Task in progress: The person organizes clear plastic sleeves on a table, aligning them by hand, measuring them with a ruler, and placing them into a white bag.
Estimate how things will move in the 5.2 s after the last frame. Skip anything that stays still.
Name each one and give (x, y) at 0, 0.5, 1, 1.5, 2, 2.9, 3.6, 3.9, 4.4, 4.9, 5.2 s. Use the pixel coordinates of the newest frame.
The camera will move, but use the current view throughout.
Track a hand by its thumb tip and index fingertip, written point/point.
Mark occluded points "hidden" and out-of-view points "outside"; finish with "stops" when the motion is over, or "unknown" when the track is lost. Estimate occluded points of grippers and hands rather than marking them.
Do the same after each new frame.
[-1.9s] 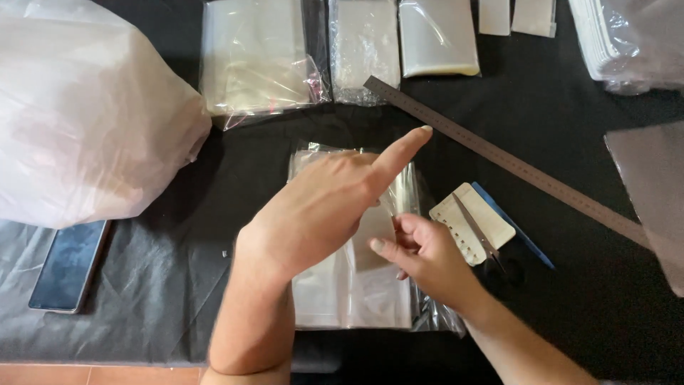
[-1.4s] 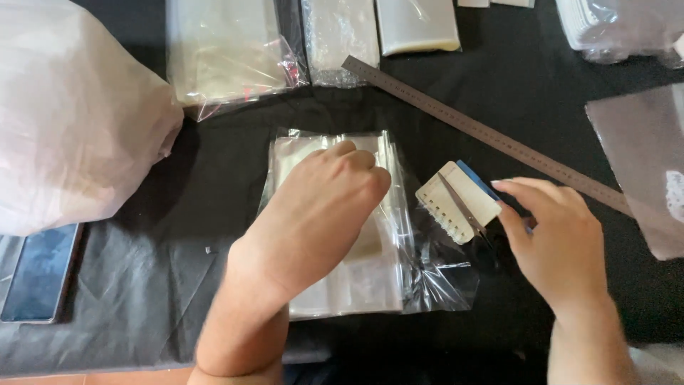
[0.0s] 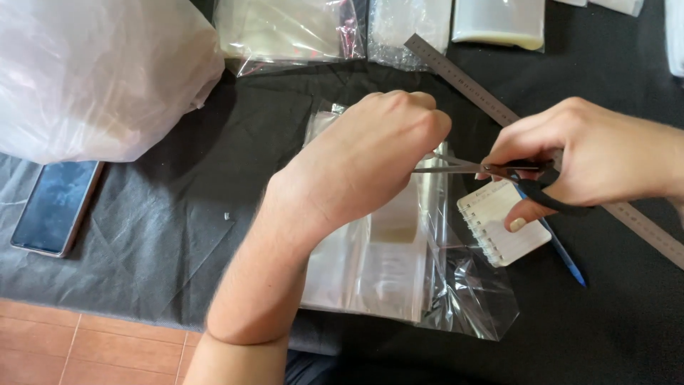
black-handled scissors: (497, 171) (482, 168) (480, 165) (483, 168) (485, 172) (521, 206) (534, 218) stops
small piece of clear tape: hidden hidden hidden hidden (431, 70) (402, 100) (374, 90) (375, 89) (380, 90) (373, 85) hidden
left hand: (375, 136)/(406, 156) (378, 131)/(408, 152) (374, 132)/(408, 150) (375, 130)/(409, 147) (406, 186)/(420, 63) (406, 177)/(385, 97) (403, 176)/(358, 85) (404, 175)/(356, 87) (404, 177)/(362, 91) (403, 176)/(354, 89) (393, 153)/(279, 79)
right hand: (512, 234)/(490, 179) (498, 227)/(476, 177) (494, 222)/(471, 176) (493, 213)/(481, 182) (493, 205)/(473, 178) (516, 221)/(525, 184) (428, 175)/(443, 175) (426, 178)/(428, 170) (411, 193)/(440, 157) (394, 214)/(396, 204) (402, 252)/(402, 225)

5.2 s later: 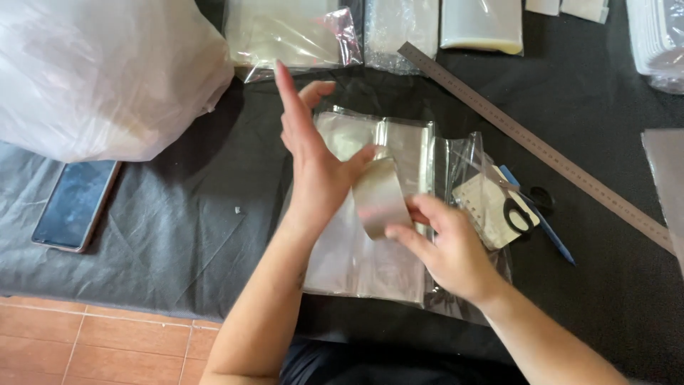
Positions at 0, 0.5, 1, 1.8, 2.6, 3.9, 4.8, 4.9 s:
roll of clear packing tape: (381, 198) (574, 189) (582, 189) stops
wrapped pack of clear sleeves with red strip: (293, 30) (293, 30) outside (327, 52) (305, 152) (312, 172) (317, 170) (319, 169)
small piece of clear tape: hidden hidden hidden hidden hidden (190, 227) (258, 203) (265, 200)
left hand: (383, 143)/(281, 74) (264, 106)/(211, 44) (266, 66)/outside (300, 157)/(250, 63) (220, 241)/(213, 211) (225, 248)/(184, 231) (284, 248)/(275, 223) (320, 254)/(325, 224)
right hand: (395, 232)/(394, 209) (547, 180)/(583, 151) (339, 40)/(351, 35) (402, 41)/(400, 34) (435, 210)/(425, 200) (431, 238)/(424, 234) (404, 221)/(405, 224) (404, 221)/(405, 221)

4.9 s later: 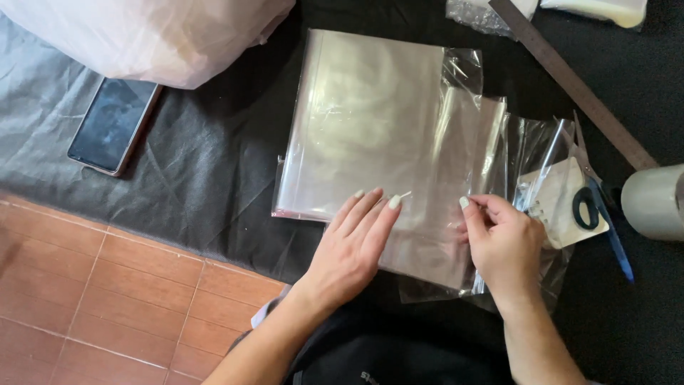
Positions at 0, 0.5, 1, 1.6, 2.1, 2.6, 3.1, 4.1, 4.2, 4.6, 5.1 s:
small piece of clear tape: (322, 156) (362, 149) (363, 152) (398, 125) (378, 148) (369, 161) (365, 164) hidden hidden hidden hidden
left hand: (368, 223)/(381, 192) (366, 207)/(353, 138) (367, 208)/(347, 134) (370, 202)/(346, 141) (368, 200)/(347, 138) (358, 199)/(363, 148) (359, 201)/(360, 161) (360, 197)/(360, 157) (359, 197)/(363, 156) (359, 198)/(325, 142) (338, 188)/(333, 143)
right hand: (462, 203)/(462, 203) (461, 183)/(476, 158) (354, 156)/(376, 122) (404, 135)/(408, 134) (386, 155)/(386, 154) (373, 167)/(378, 163) (371, 169)/(378, 167) (388, 164)/(405, 150) (396, 159)/(409, 147) (390, 165)/(408, 150) (463, 196)/(466, 165)

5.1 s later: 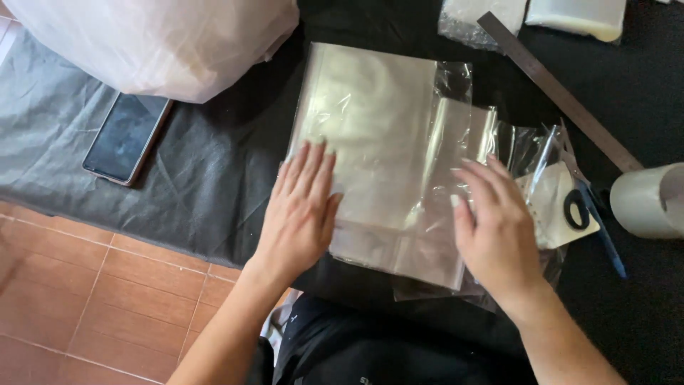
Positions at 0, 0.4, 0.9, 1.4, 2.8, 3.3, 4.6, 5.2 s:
wrapped pack of clear sleeves with red strip: (371, 136) (373, 139) (375, 139) (374, 141) (365, 136) (362, 83) outside outside
empty clear plastic bag: (513, 203) (513, 203) (513, 203) (513, 203) (513, 203) (513, 203) (513, 203) (521, 214)
blue pen: (602, 230) (602, 230) (602, 230) (602, 230) (602, 230) (602, 230) (602, 230) (602, 207)
left hand: (337, 191)/(332, 149) (403, 119)/(382, 77) (406, 119)/(384, 78) (380, 96)/(354, 48) (310, 133)/(303, 128) (330, 67)/(325, 48) (390, 141)/(382, 87) (504, 316)/(509, 295)
right hand: (456, 197)/(457, 168) (391, 144)/(414, 105) (386, 145)/(414, 107) (405, 131)/(434, 96) (441, 102)/(435, 114) (460, 55)/(453, 68) (589, 126)/(594, 92) (607, 232)/(610, 207)

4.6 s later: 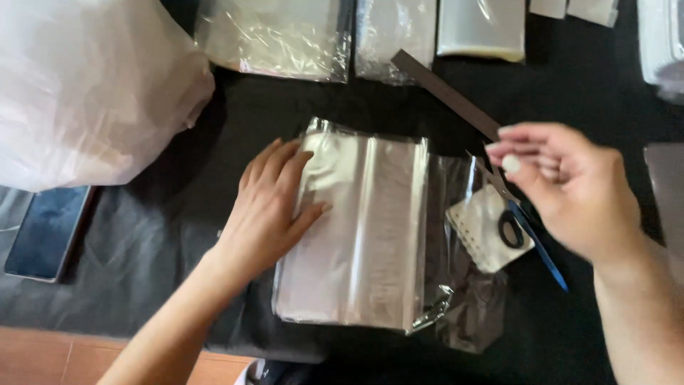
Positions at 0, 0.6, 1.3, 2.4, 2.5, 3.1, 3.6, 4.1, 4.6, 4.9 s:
black-handled scissors: (511, 205) (511, 205) (555, 186) (558, 200) stops
loose stack of clear gusseted sleeves: (355, 227) (355, 227) (355, 227) (355, 227) (355, 227) (355, 227) (355, 227) (359, 221) (345, 225) (307, 213)
empty clear plastic bag: (444, 246) (456, 245) (458, 235) (457, 244) (458, 244) (465, 245) (463, 253) stops
small spiral notebook: (489, 229) (489, 229) (489, 229) (496, 227) (494, 227) (574, 269) (639, 291) stops
blue pen: (538, 246) (541, 229) (605, 220) (580, 221) stops
left hand: (323, 201)/(306, 150) (461, 358)/(462, 338) (476, 265)/(495, 221) (462, 252)/(472, 193) (463, 253)/(472, 190) (464, 251)/(471, 194) (388, 175)/(365, 137) (313, 207)/(294, 201) (303, 227)/(298, 218) (267, 249)/(258, 227)
right hand: (502, 169)/(501, 136) (550, 251)/(549, 227) (532, 203)/(550, 171) (519, 215)/(519, 202) (515, 218)/(520, 203) (599, 276)/(609, 255) (506, 257)/(528, 227) (431, 252)/(441, 210) (395, 224)/(400, 224) (354, 209)/(357, 205)

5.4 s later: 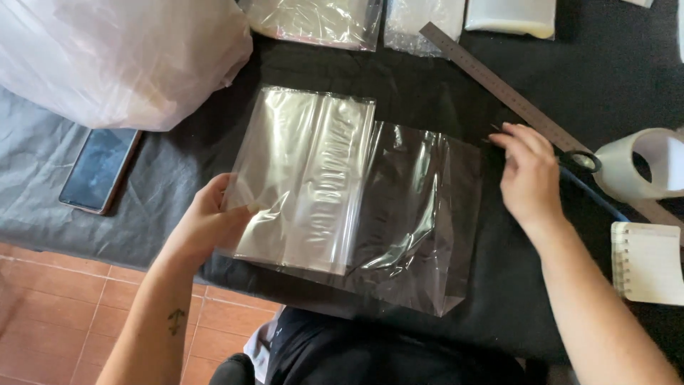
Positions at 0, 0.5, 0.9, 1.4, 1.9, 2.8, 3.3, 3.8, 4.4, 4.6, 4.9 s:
loose stack of clear gusseted sleeves: (301, 180) (338, 180) stops
empty clear plastic bag: (401, 214) (413, 214) (427, 211) (422, 215) (419, 211) (422, 207) (423, 205) (428, 206) (442, 195) (439, 196) (442, 201)
left hand: (260, 206)/(254, 182) (362, 291)/(361, 244) (391, 307)/(411, 264) (393, 306)/(410, 260) (390, 305)/(420, 288) (451, 306)/(447, 247) (463, 278)/(466, 251) (472, 298)/(484, 247) (473, 359)/(517, 310) (451, 317)/(487, 285) (365, 266)/(362, 218)
right hand: (513, 152)/(492, 133) (457, 164)/(477, 143) (471, 140)/(475, 130) (447, 219)/(450, 193) (415, 284)/(413, 279) (455, 162)/(475, 163) (473, 156)/(484, 161) (427, 169)/(420, 150) (445, 113)/(443, 95) (473, 112)/(472, 97) (449, 176)/(444, 162)

